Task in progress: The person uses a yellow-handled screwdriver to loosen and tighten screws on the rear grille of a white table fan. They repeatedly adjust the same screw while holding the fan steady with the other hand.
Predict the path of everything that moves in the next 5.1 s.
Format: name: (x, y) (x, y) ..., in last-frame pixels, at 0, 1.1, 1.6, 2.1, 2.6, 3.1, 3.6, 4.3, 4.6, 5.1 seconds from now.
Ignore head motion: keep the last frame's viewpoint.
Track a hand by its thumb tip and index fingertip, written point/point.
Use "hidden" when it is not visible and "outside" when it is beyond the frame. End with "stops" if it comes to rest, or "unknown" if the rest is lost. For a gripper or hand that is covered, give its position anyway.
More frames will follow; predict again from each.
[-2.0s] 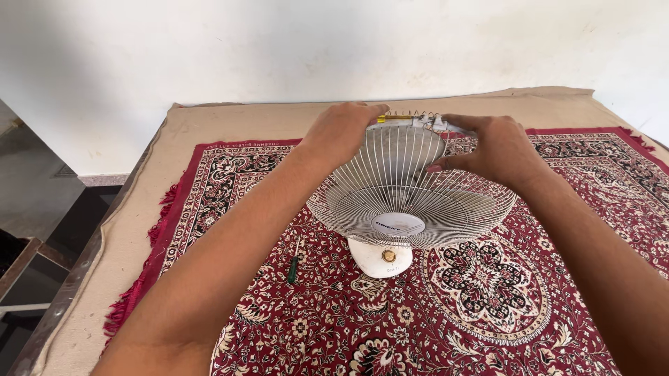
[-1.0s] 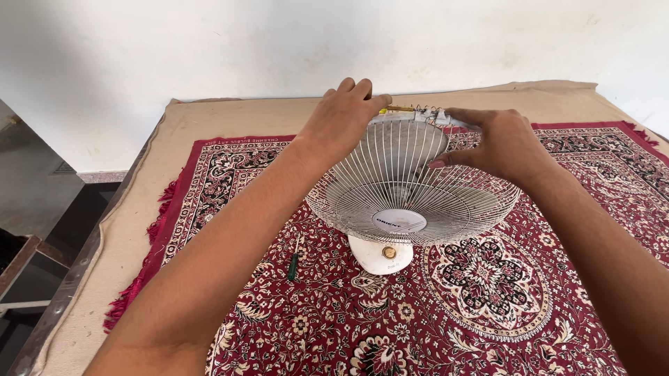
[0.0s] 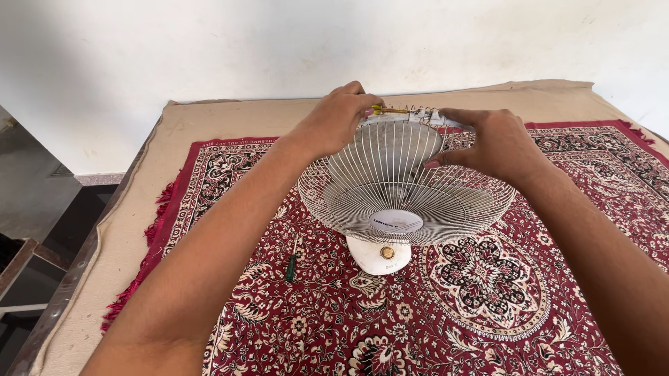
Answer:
left hand: (367, 115)/(379, 102) (364, 116)/(379, 102) (365, 120)/(381, 102) (367, 119)/(380, 104) (370, 117)/(380, 106) (368, 117)/(379, 105) (369, 119)/(380, 106) (368, 118)/(384, 109) (365, 119)/(378, 109) (369, 118)/(376, 119)

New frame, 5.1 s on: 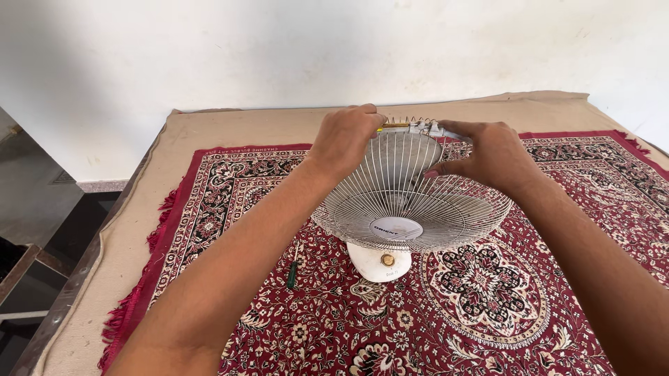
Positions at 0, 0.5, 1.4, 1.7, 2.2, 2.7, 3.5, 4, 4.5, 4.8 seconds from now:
yellow-handled screwdriver: (380, 128) (376, 128) (382, 127) (383, 126) (374, 122) (396, 107) (422, 103) (476, 95) (464, 94) (470, 95)
left hand: (369, 127)/(376, 128) (371, 131)/(383, 120) (364, 130)/(372, 124) (363, 131)/(372, 122) (364, 122)/(371, 119) (405, 117)/(398, 104) (419, 136)/(402, 112) (400, 178)/(397, 117) (398, 180)/(394, 123) (397, 180)/(395, 123)
right hand: (430, 178)/(440, 126) (430, 176)/(441, 125) (430, 177)/(440, 125) (431, 177)/(441, 125) (428, 179)/(439, 126) (420, 166)/(436, 118) (428, 121)/(432, 107) (480, 72)/(483, 84) (470, 67)/(473, 74) (482, 65)/(485, 59)

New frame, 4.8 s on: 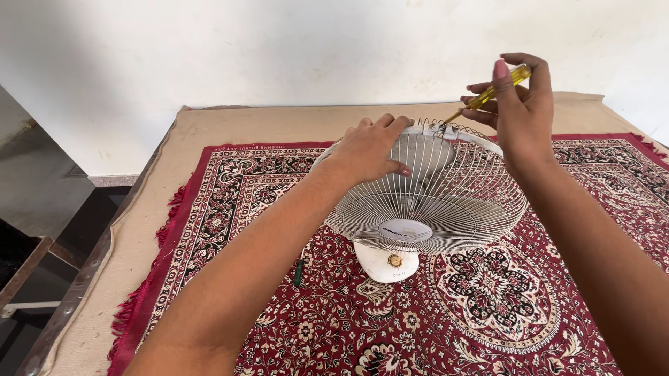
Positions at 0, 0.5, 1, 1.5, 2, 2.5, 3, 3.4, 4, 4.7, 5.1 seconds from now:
yellow-handled screwdriver: (486, 96) (489, 105) (485, 88) (484, 88) (483, 86) (493, 87) (484, 90) (473, 98) (487, 91) stops
right hand: (500, 66)/(504, 60) (517, 79)/(506, 82) (497, 66)/(507, 46) (502, 58)/(505, 47) (504, 59)/(507, 36) (514, 58)/(522, 41) (486, 63)/(508, 57) (463, 80)/(486, 67) (502, 62)/(505, 62) (482, 75)/(508, 67) (480, 76)/(514, 56)

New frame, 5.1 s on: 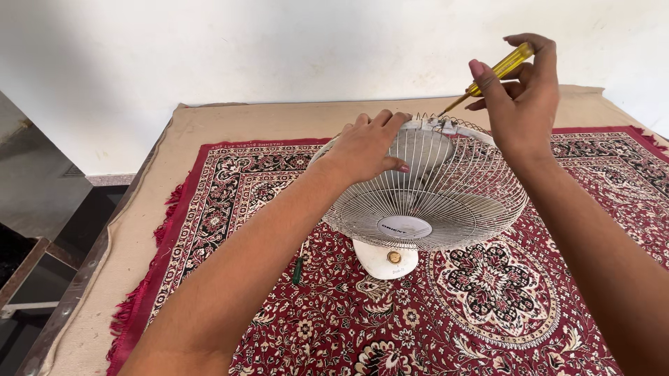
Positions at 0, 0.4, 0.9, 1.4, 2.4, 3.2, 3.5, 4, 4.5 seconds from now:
yellow-handled screwdriver: (484, 80) (480, 91) (473, 80) (440, 81) (444, 78) (448, 74) stops
right hand: (478, 68)/(512, 47) (479, 76)/(509, 52) (469, 67)/(509, 24) (423, 83)/(428, 16) (428, 69)/(429, 19) (436, 74)/(434, 25) (432, 73)/(440, 13) (441, 66)/(451, 2) (432, 66)/(436, 16)

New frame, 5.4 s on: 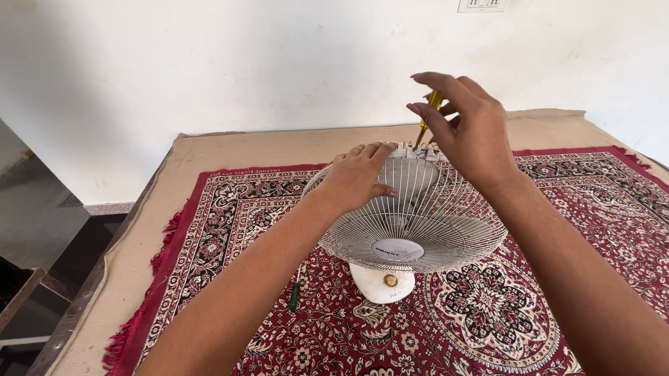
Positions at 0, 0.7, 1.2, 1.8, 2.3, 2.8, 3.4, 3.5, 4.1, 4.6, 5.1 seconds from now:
yellow-handled screwdriver: (431, 111) (426, 110) (418, 111) (420, 112) (413, 114) (427, 115) (418, 115) (419, 115) (427, 112) stops
left hand: (396, 198)/(390, 145) (396, 197)/(391, 144) (397, 198)/(390, 146) (398, 200)/(390, 146) (396, 197)/(390, 145) (396, 198)/(390, 146) (397, 199)/(390, 145) (396, 199)/(390, 145) (396, 198)/(390, 145) (397, 197)/(390, 143) (400, 147)/(384, 103)
right hand: (414, 106)/(415, 74) (408, 112)/(412, 72) (402, 109)/(397, 75) (400, 110)/(396, 79) (395, 120)/(387, 90) (419, 107)/(414, 61) (407, 118)/(404, 76) (406, 121)/(411, 84) (417, 107)/(420, 73) (418, 112)/(421, 70) (410, 123)/(415, 94)

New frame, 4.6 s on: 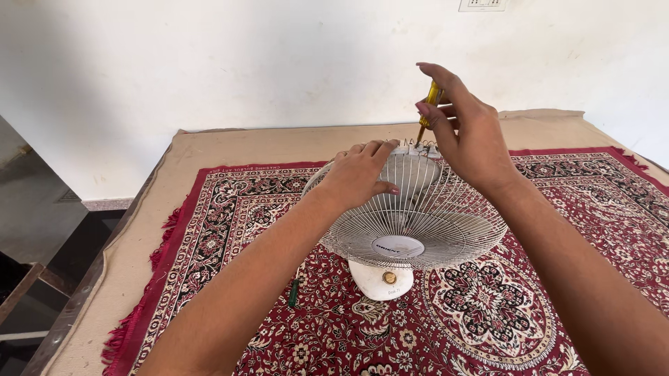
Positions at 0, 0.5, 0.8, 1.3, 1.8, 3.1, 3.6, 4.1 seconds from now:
yellow-handled screwdriver: (429, 109) (427, 109) (438, 108) (415, 134) (391, 134) (379, 144) stops
left hand: (399, 194)/(393, 141) (404, 144)/(388, 99) (396, 135)/(395, 103) (392, 145)/(414, 110) (370, 141)/(383, 122) (363, 153)/(387, 137) (362, 154)/(368, 147) (351, 154)/(368, 135)
right hand: (422, 108)/(425, 66) (414, 120)/(419, 91) (427, 116)/(435, 90) (415, 147)/(417, 126) (426, 144)/(422, 126) (416, 186)/(430, 145) (413, 197)/(424, 137) (412, 198)/(424, 137)

